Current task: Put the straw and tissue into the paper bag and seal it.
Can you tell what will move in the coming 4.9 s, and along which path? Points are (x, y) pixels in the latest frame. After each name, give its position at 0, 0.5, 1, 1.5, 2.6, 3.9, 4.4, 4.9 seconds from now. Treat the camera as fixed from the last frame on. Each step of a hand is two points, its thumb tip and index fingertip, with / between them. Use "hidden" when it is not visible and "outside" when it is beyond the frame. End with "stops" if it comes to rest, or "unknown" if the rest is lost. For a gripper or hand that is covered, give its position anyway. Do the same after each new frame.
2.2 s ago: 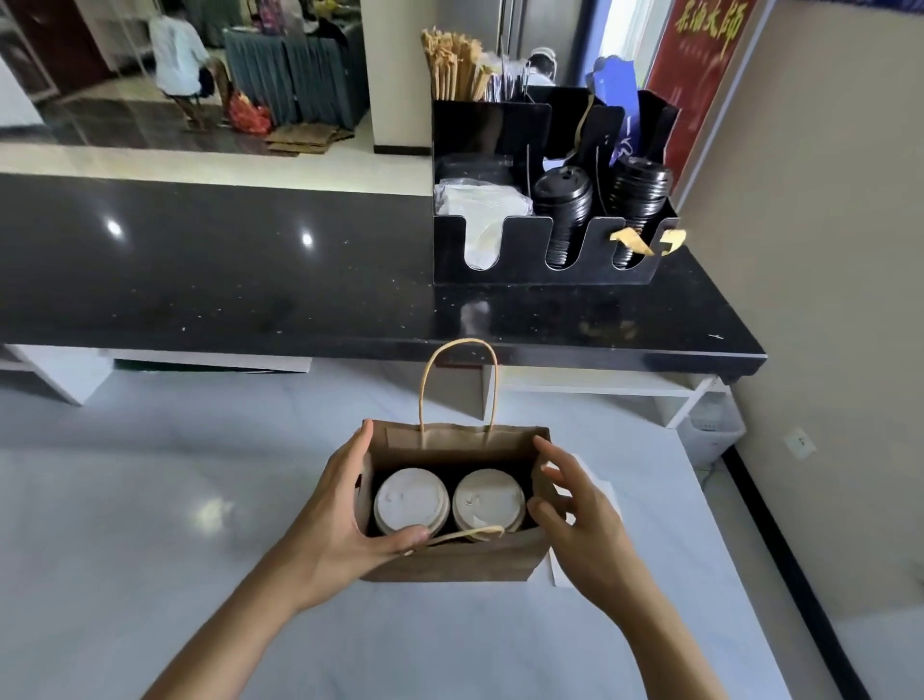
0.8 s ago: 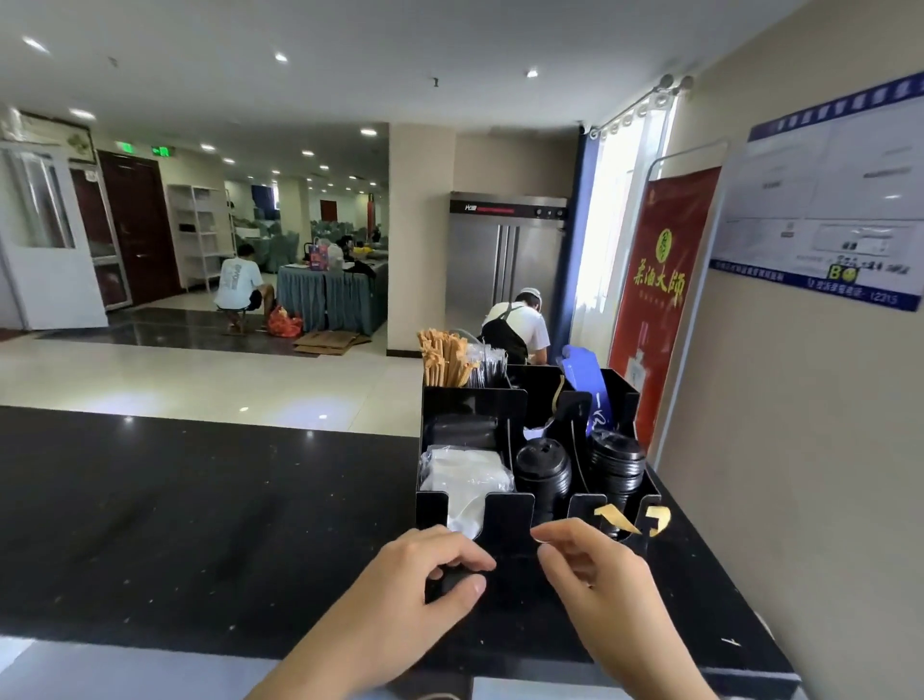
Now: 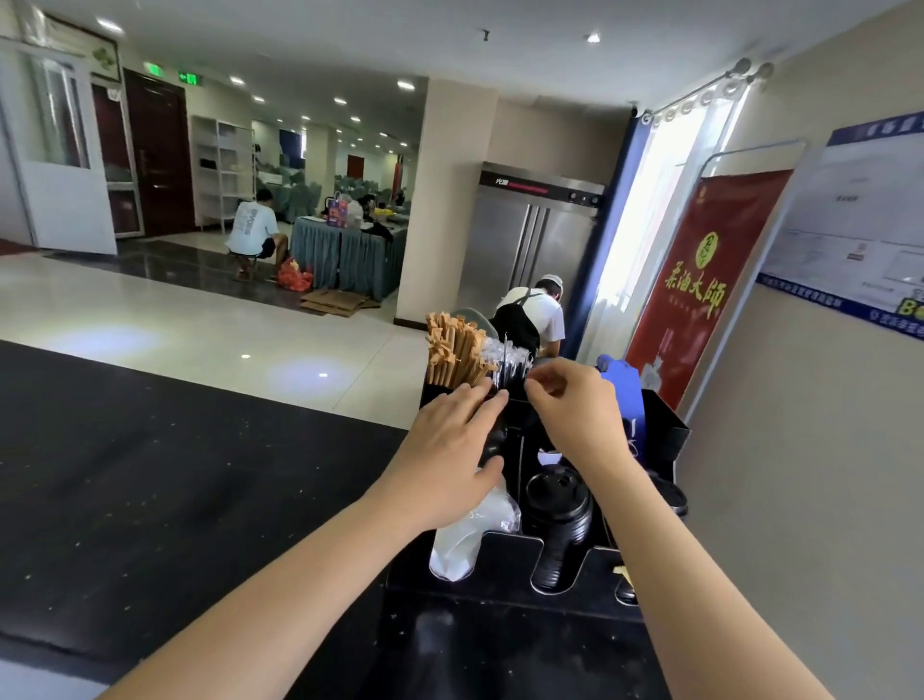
wrapped dark straws: hidden hidden (503, 359) (524, 367) (505, 418) outside outside outside
left hand: (504, 448)/(506, 381) (499, 454)/(500, 394) (498, 464)/(501, 423) (497, 466)/(503, 430) (503, 496)/(496, 461) outside outside outside
right hand: (530, 377)/(528, 377) (486, 378)/(498, 381) (513, 366)/(511, 361) (525, 353)/(524, 348) (525, 371)/(526, 354) outside outside outside

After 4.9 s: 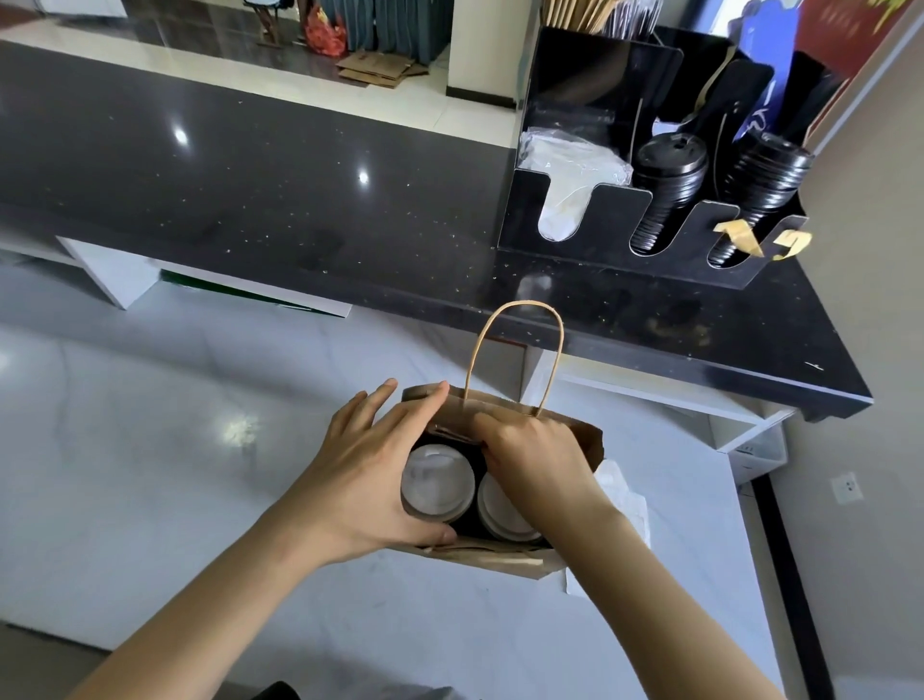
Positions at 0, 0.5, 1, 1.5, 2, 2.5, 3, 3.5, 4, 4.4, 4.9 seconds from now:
brown paper bag: (484, 491) (483, 490) (495, 493) (500, 501) (498, 501) (496, 499) (493, 494) (490, 497) stops
white tissue: (618, 512) (618, 512) (618, 512) (618, 512) (642, 517) (624, 516) (652, 504) (682, 414) (477, 455) (489, 479) (501, 485)
left hand: (457, 536)/(447, 379) (458, 539)/(450, 381) (464, 525)/(450, 391) (455, 527)/(452, 400) (447, 524)/(446, 403) (444, 517)/(447, 405) (444, 520)/(447, 408) (447, 521)/(445, 405) (447, 527)/(443, 393) (448, 526)/(445, 395) (446, 500)/(443, 401)
right hand: (508, 466)/(490, 450) (499, 436)/(483, 432) (594, 427)/(587, 425) (584, 524)/(604, 506) (605, 546)/(607, 563) (609, 545)/(606, 526) (661, 517)/(665, 493) (655, 410)/(662, 399) (491, 463)/(488, 465) (442, 469)/(466, 493) (525, 426)/(512, 459)

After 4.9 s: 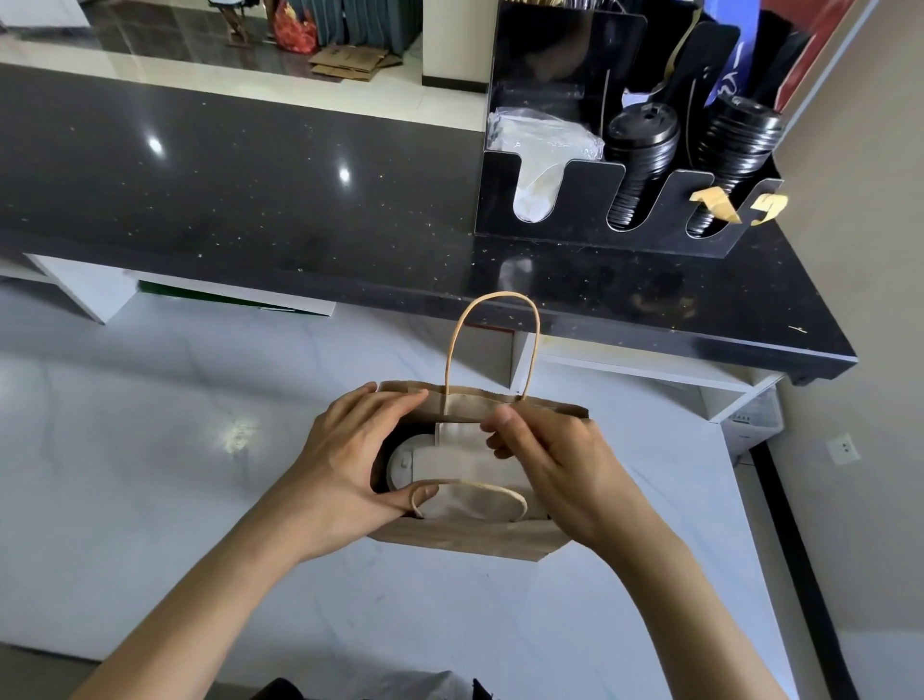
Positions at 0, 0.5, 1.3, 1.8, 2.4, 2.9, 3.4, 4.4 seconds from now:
left hand: (433, 489)/(426, 391) (394, 439)/(403, 401) (378, 516)/(390, 444) (380, 494)/(391, 468) (386, 474)/(377, 453) (433, 480)/(440, 445) (464, 457)/(462, 449) (513, 459)/(501, 444)
right hand: (506, 408)/(498, 443) (598, 434)/(602, 426) (573, 505)/(555, 479) (560, 512)/(549, 501) (558, 497)/(567, 489) (555, 489)/(565, 470) (553, 478)/(557, 469) (540, 461)/(544, 460)

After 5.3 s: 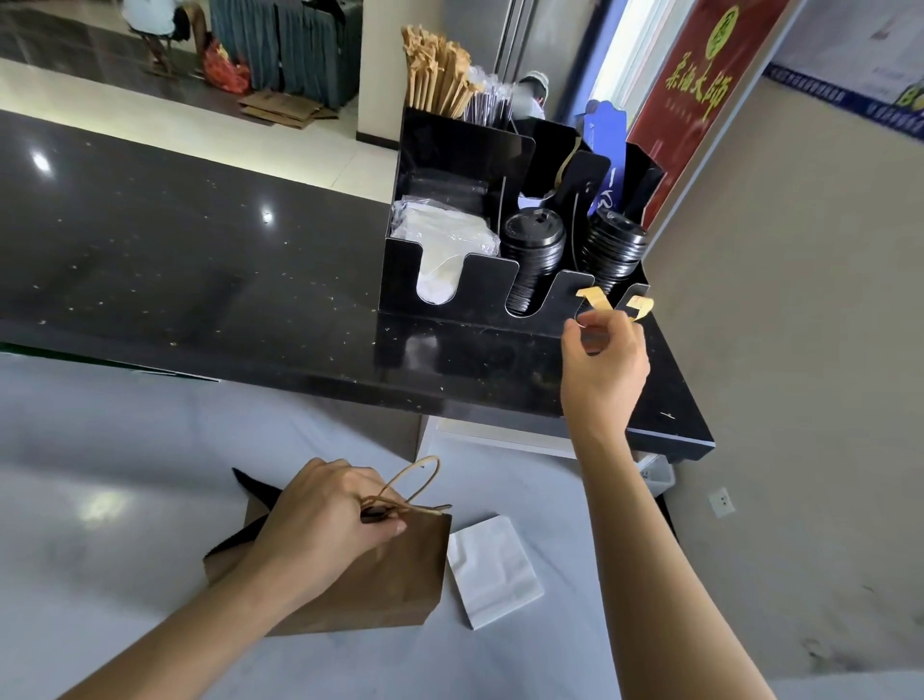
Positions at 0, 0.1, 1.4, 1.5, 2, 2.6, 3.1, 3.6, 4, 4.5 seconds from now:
tan sealing sticker: (595, 299) (592, 296) (586, 308) (575, 316) (500, 420) (439, 511) (432, 529) (436, 531) (435, 525) (423, 536)
left hand: (407, 528)/(407, 523) (407, 528)/(404, 524) (410, 525)/(403, 520) (410, 524)/(404, 520) (408, 520)/(406, 519) (407, 522)/(403, 514) (407, 522)/(385, 527) (409, 525)/(399, 516) (425, 531)/(408, 527) (419, 535)/(410, 524)
right hand: (579, 321)/(582, 320) (580, 315)/(594, 306) (592, 317)/(592, 313) (579, 320)/(581, 319) (487, 422)/(492, 419) (424, 532)/(427, 517) (422, 546)/(426, 532) (429, 523)/(432, 520) (424, 524)/(422, 510) (421, 496)/(414, 490)

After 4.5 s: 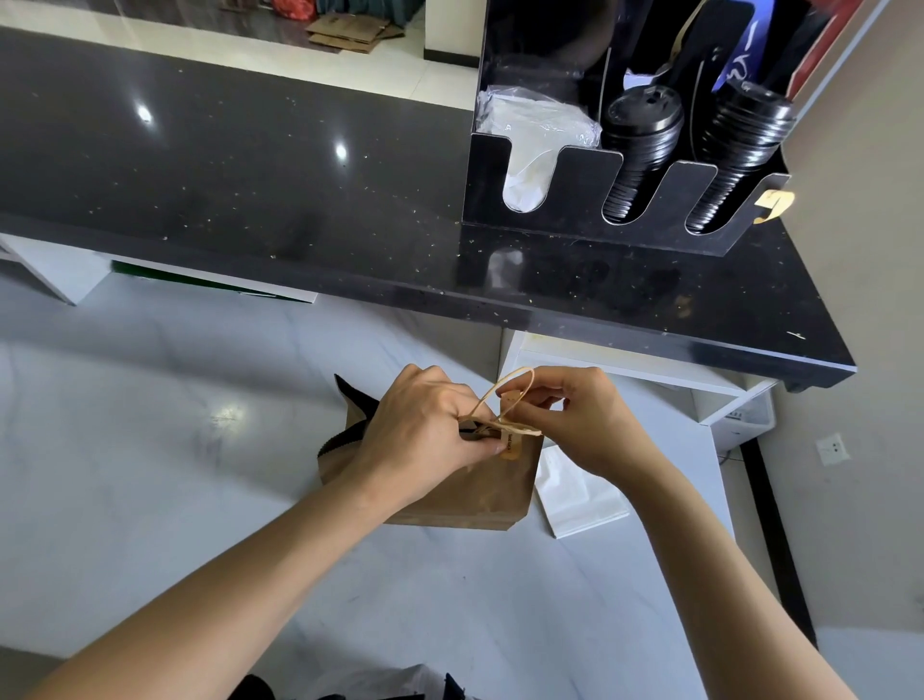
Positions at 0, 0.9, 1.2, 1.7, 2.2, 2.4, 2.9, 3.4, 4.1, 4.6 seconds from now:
tan sealing sticker: (513, 443) (516, 440) (516, 438) (513, 437) (513, 436) (515, 436) (524, 437) (533, 437) stops
left hand: (509, 441)/(500, 430) (508, 437)/(494, 433) (507, 435)/(498, 432) (499, 436)/(493, 433) (445, 441)/(445, 416) (396, 448)/(402, 414) (357, 434)/(366, 420) (362, 436)/(372, 417) (372, 431)/(383, 414) (373, 432)/(381, 415)
right hand: (511, 405)/(503, 399) (512, 435)/(509, 438) (515, 432)/(510, 435) (512, 440)/(509, 428) (513, 444)/(507, 435) (516, 446)/(509, 435) (521, 445)/(515, 430) (642, 316)/(637, 317) (768, 223)/(802, 210) (810, 226)/(802, 214)

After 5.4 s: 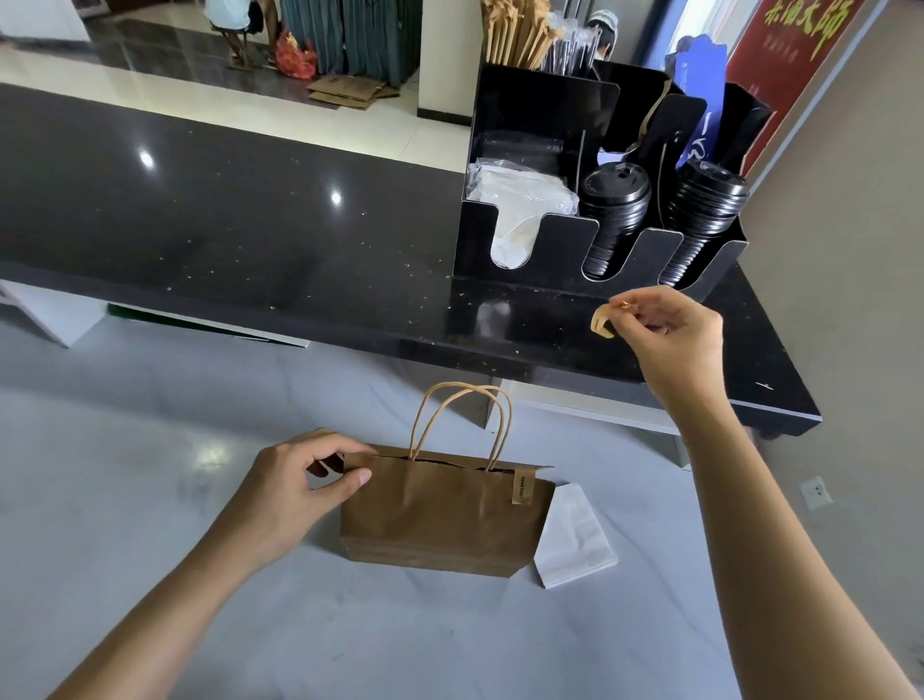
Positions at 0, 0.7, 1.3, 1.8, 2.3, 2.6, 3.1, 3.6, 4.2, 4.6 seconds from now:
tan sealing sticker: (603, 320) (403, 355) (372, 439) (381, 435) (377, 444) (377, 447) (377, 459) (376, 462) stops
left hand: (364, 477)/(374, 462) (359, 464)/(372, 453) (358, 462)/(350, 450) (357, 462)/(359, 462) (357, 463)/(358, 460) (369, 455)/(360, 461) (375, 481)/(354, 464) (384, 484)/(351, 460) (381, 481)/(376, 452) (376, 473)/(380, 458)
right hand: (613, 312)/(610, 306) (414, 336)/(405, 332) (372, 426)/(368, 419) (378, 446)/(378, 431) (371, 452)/(371, 435) (371, 454)/(373, 436) (367, 450)/(375, 436) (371, 434)/(374, 435) (389, 447)/(383, 440) (419, 424)/(416, 429)

